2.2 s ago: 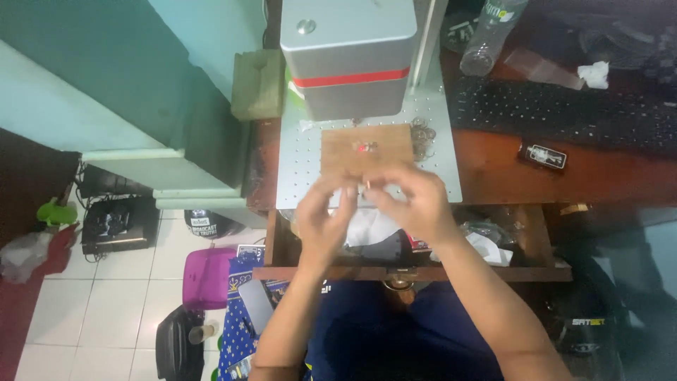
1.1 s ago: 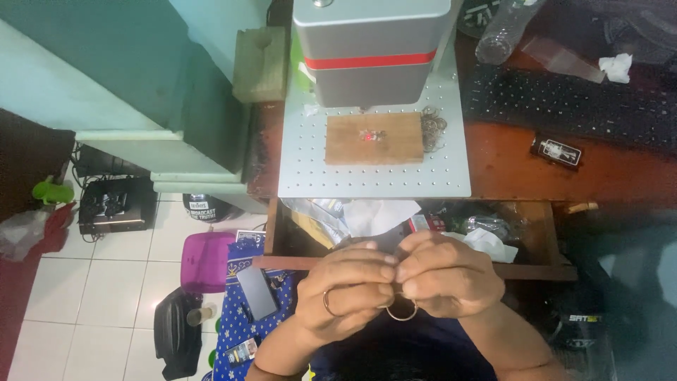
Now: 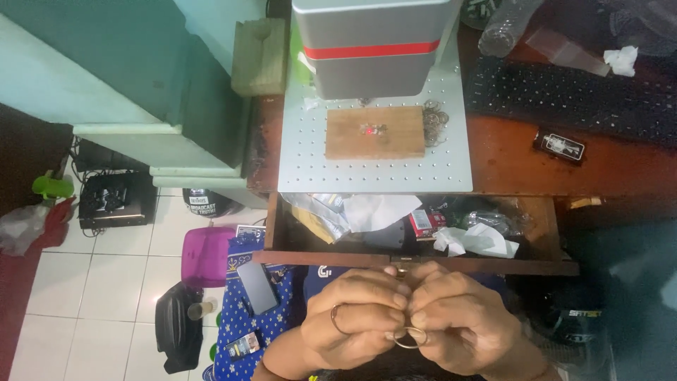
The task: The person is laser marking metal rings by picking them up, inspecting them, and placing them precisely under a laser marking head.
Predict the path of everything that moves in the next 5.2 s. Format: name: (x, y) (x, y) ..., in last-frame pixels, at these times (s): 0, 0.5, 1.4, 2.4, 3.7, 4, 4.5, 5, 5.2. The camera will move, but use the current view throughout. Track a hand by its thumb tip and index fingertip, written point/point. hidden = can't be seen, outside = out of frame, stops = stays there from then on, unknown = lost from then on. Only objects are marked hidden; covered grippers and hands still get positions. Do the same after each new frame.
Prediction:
thin metal ring: (336, 320) (324, 292) hidden (394, 254) (396, 289) (394, 295) (392, 302) (396, 288) (398, 287)
left hand: (397, 334)/(399, 319) (333, 314)/(375, 285) (374, 257)/(385, 240) (389, 256)/(390, 246) (392, 289)/(388, 277) (389, 298)/(392, 287) (385, 303)/(393, 296) (383, 285)/(385, 280) (383, 286)/(386, 278)
right hand: (419, 335)/(417, 321) (458, 162)/(459, 164) (389, 237)/(372, 220) (402, 253)/(403, 251) (407, 290)/(406, 283) (406, 296)/(403, 287) (407, 297)/(403, 287) (412, 291)/(411, 279) (417, 295)/(413, 280)

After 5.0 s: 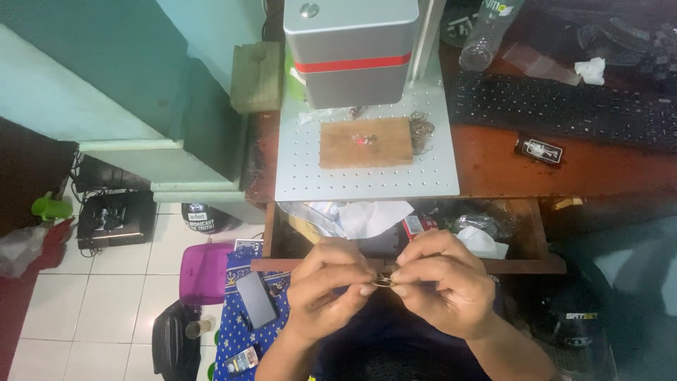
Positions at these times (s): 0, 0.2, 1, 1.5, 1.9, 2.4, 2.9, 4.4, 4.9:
left hand: (370, 280)/(372, 275) (370, 281)/(373, 274) (347, 163)/(348, 156) (353, 141)/(353, 137) (353, 141)/(353, 138) (353, 144)/(354, 140) (354, 144)/(355, 140) (353, 148)/(354, 138) (347, 140)/(351, 132)
right hand: (397, 285)/(396, 274) (401, 288)/(398, 275) (387, 153)/(390, 148) (365, 138)/(365, 134) (366, 139)/(365, 136) (365, 141)/(365, 139) (365, 142)/(365, 141) (370, 140)/(370, 140) (365, 144)/(366, 141)

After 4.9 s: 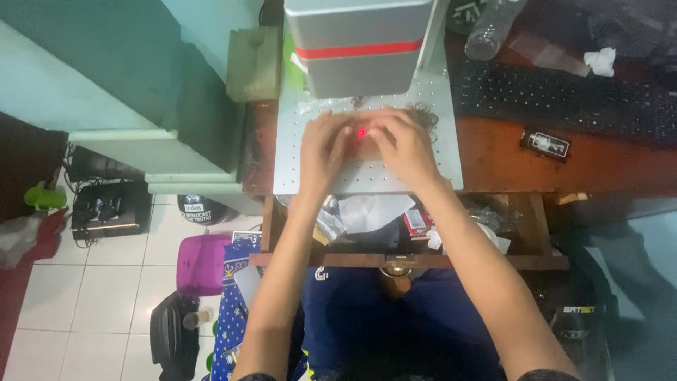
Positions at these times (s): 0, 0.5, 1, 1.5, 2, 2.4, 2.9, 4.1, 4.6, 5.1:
thin metal ring: hidden (387, 256) (392, 273) (392, 292) (394, 294) (396, 301) (405, 319) (408, 322) hidden hidden
left hand: (351, 127)/(354, 118) (381, 248)/(387, 232) (374, 268)/(374, 256) (381, 291)/(382, 281) (381, 290)/(384, 282) (379, 296)/(384, 286) (388, 311)/(392, 305) (386, 317)/(392, 310) unknown
right hand: (369, 131)/(369, 128) (385, 249)/(391, 233) (403, 286)/(403, 268) (404, 298)/(405, 282) (409, 293)/(409, 285) (414, 297)/(409, 292) (422, 313)/(419, 307) (429, 321)/(422, 310) (429, 135)/(432, 133) (382, 111)/(388, 104)

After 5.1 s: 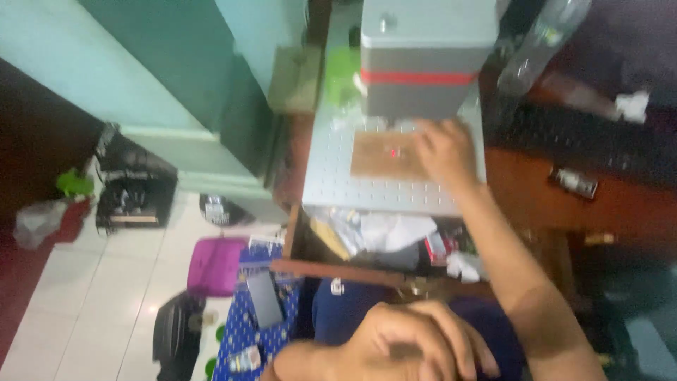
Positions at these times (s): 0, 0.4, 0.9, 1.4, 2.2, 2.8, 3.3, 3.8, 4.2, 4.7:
flat wooden block: (394, 156) (394, 156) (394, 156) (394, 156) (368, 162) (354, 163) (367, 166) stops
small clear plastic bag: (349, 124) (349, 124) (391, 190) (409, 199) (354, 173) (328, 183) (321, 186) (323, 188) (319, 193) (308, 198)
bunch of metal rings: (453, 152) (453, 152) (453, 152) (453, 152) (453, 152) (438, 156) (426, 159) (438, 159) (446, 156) (458, 157)
left hand: (439, 360)/(442, 374) (382, 289)/(395, 328) (402, 197)/(394, 153) (408, 204)/(412, 169) (377, 170)/(359, 144) (333, 170)/(322, 150) (330, 183)/(321, 162) (333, 183)/(321, 162) (320, 184)/(312, 164) (311, 191)/(304, 172)
right hand: (412, 137)/(419, 131) (383, 125)/(386, 128) (401, 200)/(401, 189) (413, 200)/(405, 194) (398, 196)/(394, 182) (425, 155)/(439, 147) (417, 161)/(421, 157) (445, 155)/(439, 146) (457, 142)/(443, 134) (466, 141)/(453, 135)

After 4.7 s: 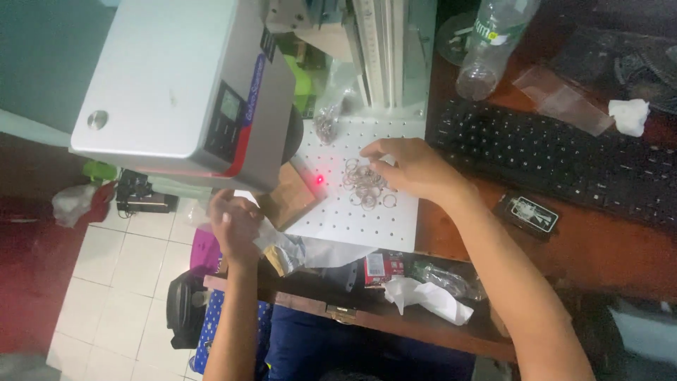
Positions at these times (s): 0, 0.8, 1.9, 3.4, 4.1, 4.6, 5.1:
bunch of metal rings: (367, 183) (349, 180) (360, 170) stops
left hand: (225, 214)/(227, 190) (224, 218)/(225, 192) (221, 222)/(225, 203) (222, 222)/(224, 202) stops
right hand: (372, 166)/(367, 154) (360, 180)/(358, 168) (378, 151)/(380, 142) (371, 155)/(376, 154) (385, 150)/(388, 137) (385, 135)/(384, 127) (377, 145)/(379, 143)

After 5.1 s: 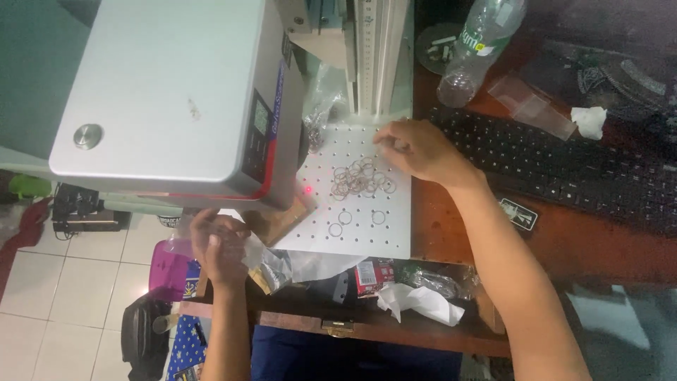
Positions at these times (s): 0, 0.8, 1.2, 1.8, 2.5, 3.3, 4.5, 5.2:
bunch of metal rings: (360, 179) (360, 179) (360, 180) (356, 182) (341, 194) (352, 197) stops
right hand: (378, 150)/(378, 148) (380, 144)/(379, 137) (382, 201)/(378, 179) (379, 194)/(368, 188) (350, 195)/(346, 186) (388, 191)/(378, 183) (382, 197)/(379, 190) (386, 197)/(381, 190)

